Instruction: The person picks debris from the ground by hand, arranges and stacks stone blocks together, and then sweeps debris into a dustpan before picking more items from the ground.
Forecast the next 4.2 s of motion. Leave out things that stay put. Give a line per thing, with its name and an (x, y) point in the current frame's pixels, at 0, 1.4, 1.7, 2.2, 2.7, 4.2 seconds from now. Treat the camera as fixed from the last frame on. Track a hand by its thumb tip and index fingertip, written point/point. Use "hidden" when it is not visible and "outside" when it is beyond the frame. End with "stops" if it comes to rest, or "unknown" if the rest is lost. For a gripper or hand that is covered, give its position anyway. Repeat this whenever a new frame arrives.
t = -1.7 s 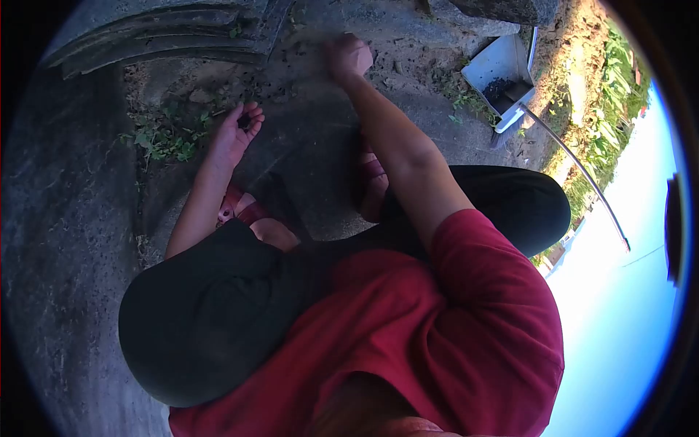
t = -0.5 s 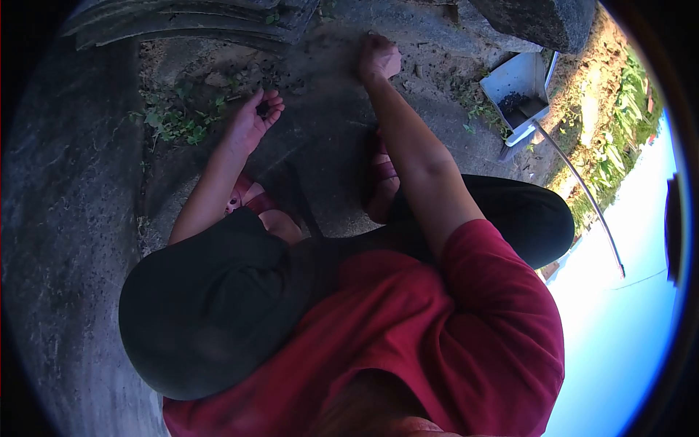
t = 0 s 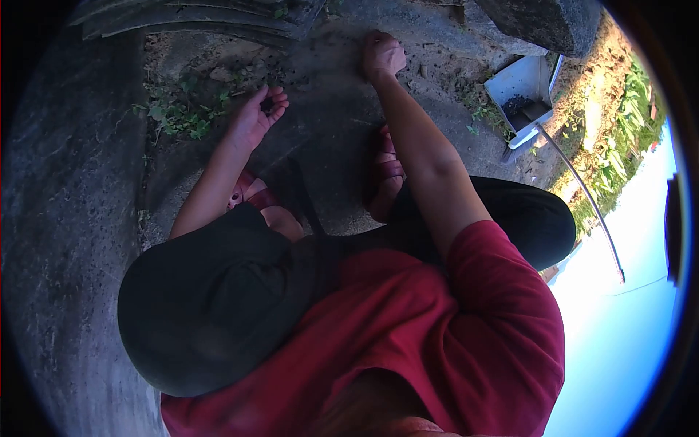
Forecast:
right hand: (370, 35)/(374, 38) (358, 36)/(360, 36) (332, 43)/(332, 44) (321, 59)/(325, 63) (278, 91)/(278, 83) (349, 49)/(351, 44)

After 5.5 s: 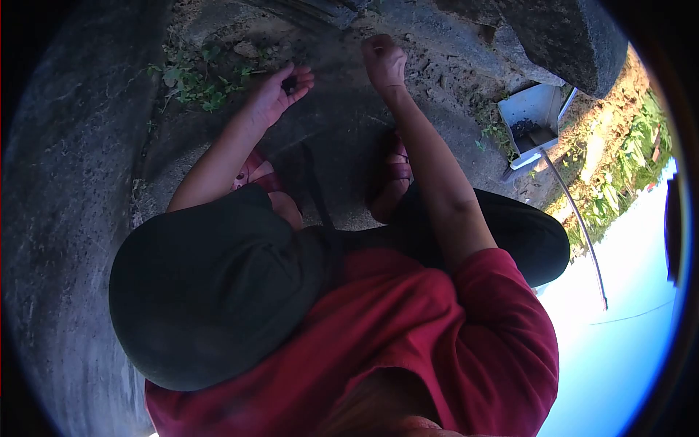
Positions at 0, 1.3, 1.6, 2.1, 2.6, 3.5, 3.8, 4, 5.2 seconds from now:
handful of small dark debris: (289, 83) (285, 85) (285, 84) (286, 82) (278, 85) (266, 76) stops
left hand: (291, 63)/(305, 70) (284, 67)/(296, 73) (284, 66)/(297, 71) (285, 63)/(296, 70) (277, 68)/(289, 74) (260, 57)/(269, 64) unknown
right hand: (364, 45)/(369, 44) (357, 34)/(364, 37) (369, 37)/(369, 44) (346, 37)/(346, 37) (343, 36)/(349, 36) (342, 60)/(341, 57) (321, 71)/(318, 70) (319, 69)/(320, 69) (312, 67)/(309, 66)

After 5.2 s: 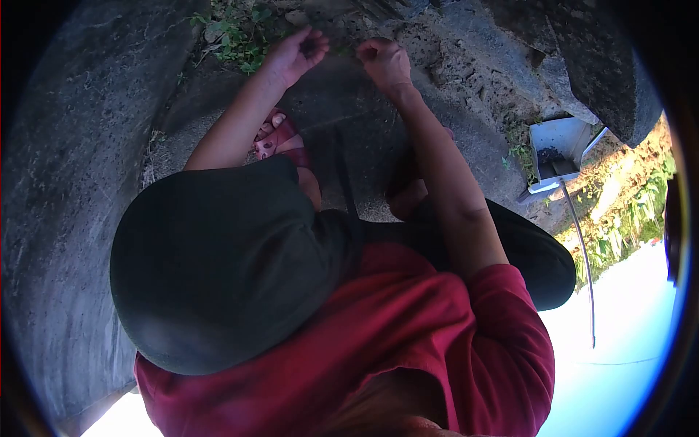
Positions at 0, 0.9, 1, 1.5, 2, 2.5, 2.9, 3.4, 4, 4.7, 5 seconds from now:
handful of small dark debris: (308, 47) (303, 47) (301, 47) (303, 47) (279, 52) (283, 51) (281, 51) (282, 51) (286, 49) (296, 48) (287, 46)
left hand: (307, 27)/(317, 34) (301, 27)/(312, 33) (299, 27)/(311, 32) (302, 29)/(314, 34) (275, 33)/(285, 38) (279, 33)/(289, 37) (276, 34)/(289, 36) (278, 34)/(290, 36) (281, 32)/(293, 34) (292, 30)/(301, 35) (282, 28)/(291, 34)
right hand: (362, 51)/(359, 49) (354, 55)/(364, 55) (352, 56)/(362, 56) (336, 26)/(334, 24) (336, 24)/(331, 19) (339, 27)/(334, 21) (339, 26)/(336, 17) (336, 27)/(329, 21) (339, 25)/(332, 19) (336, 35)/(337, 32) (336, 48)/(337, 45)

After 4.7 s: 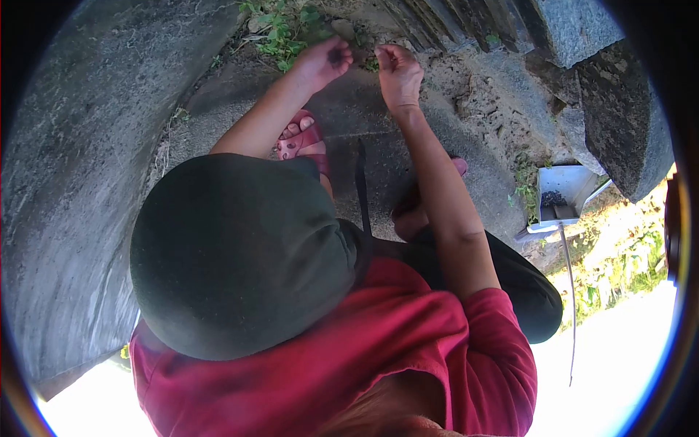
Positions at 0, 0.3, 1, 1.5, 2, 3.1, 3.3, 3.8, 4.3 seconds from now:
left hand: (335, 37)/(342, 45) (326, 34)/(334, 42) (324, 36)/(331, 42) (322, 37)/(328, 43) (326, 34)/(333, 41) (375, 48)/(384, 57) (462, 52)/(451, 74) (615, 212)/(624, 199) (626, 267)/(642, 285)
right hand: (378, 52)/(378, 50) (374, 64)/(374, 61) (380, 68)/(377, 63) (382, 59)/(381, 55) (379, 68)/(378, 66) (386, 92)/(388, 88) (413, 58)/(377, 61) (570, 59)/(570, 30) (637, 207)/(627, 236)

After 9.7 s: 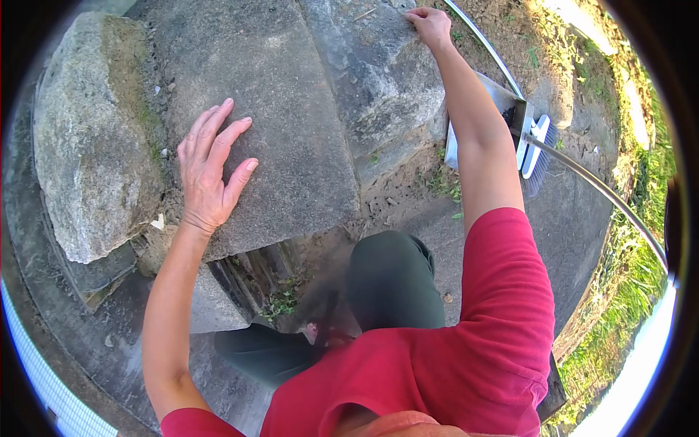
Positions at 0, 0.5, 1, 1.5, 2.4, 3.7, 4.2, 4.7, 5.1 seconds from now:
right hand: (412, 14)/(412, 13) (413, 20)/(412, 21) (473, 57)/(477, 57) (420, 16)/(422, 21) (410, 5)/(415, 4) (396, 8)/(398, 8) (397, 12)/(403, 15) (474, 69)/(478, 73) (191, 63)/(192, 56)

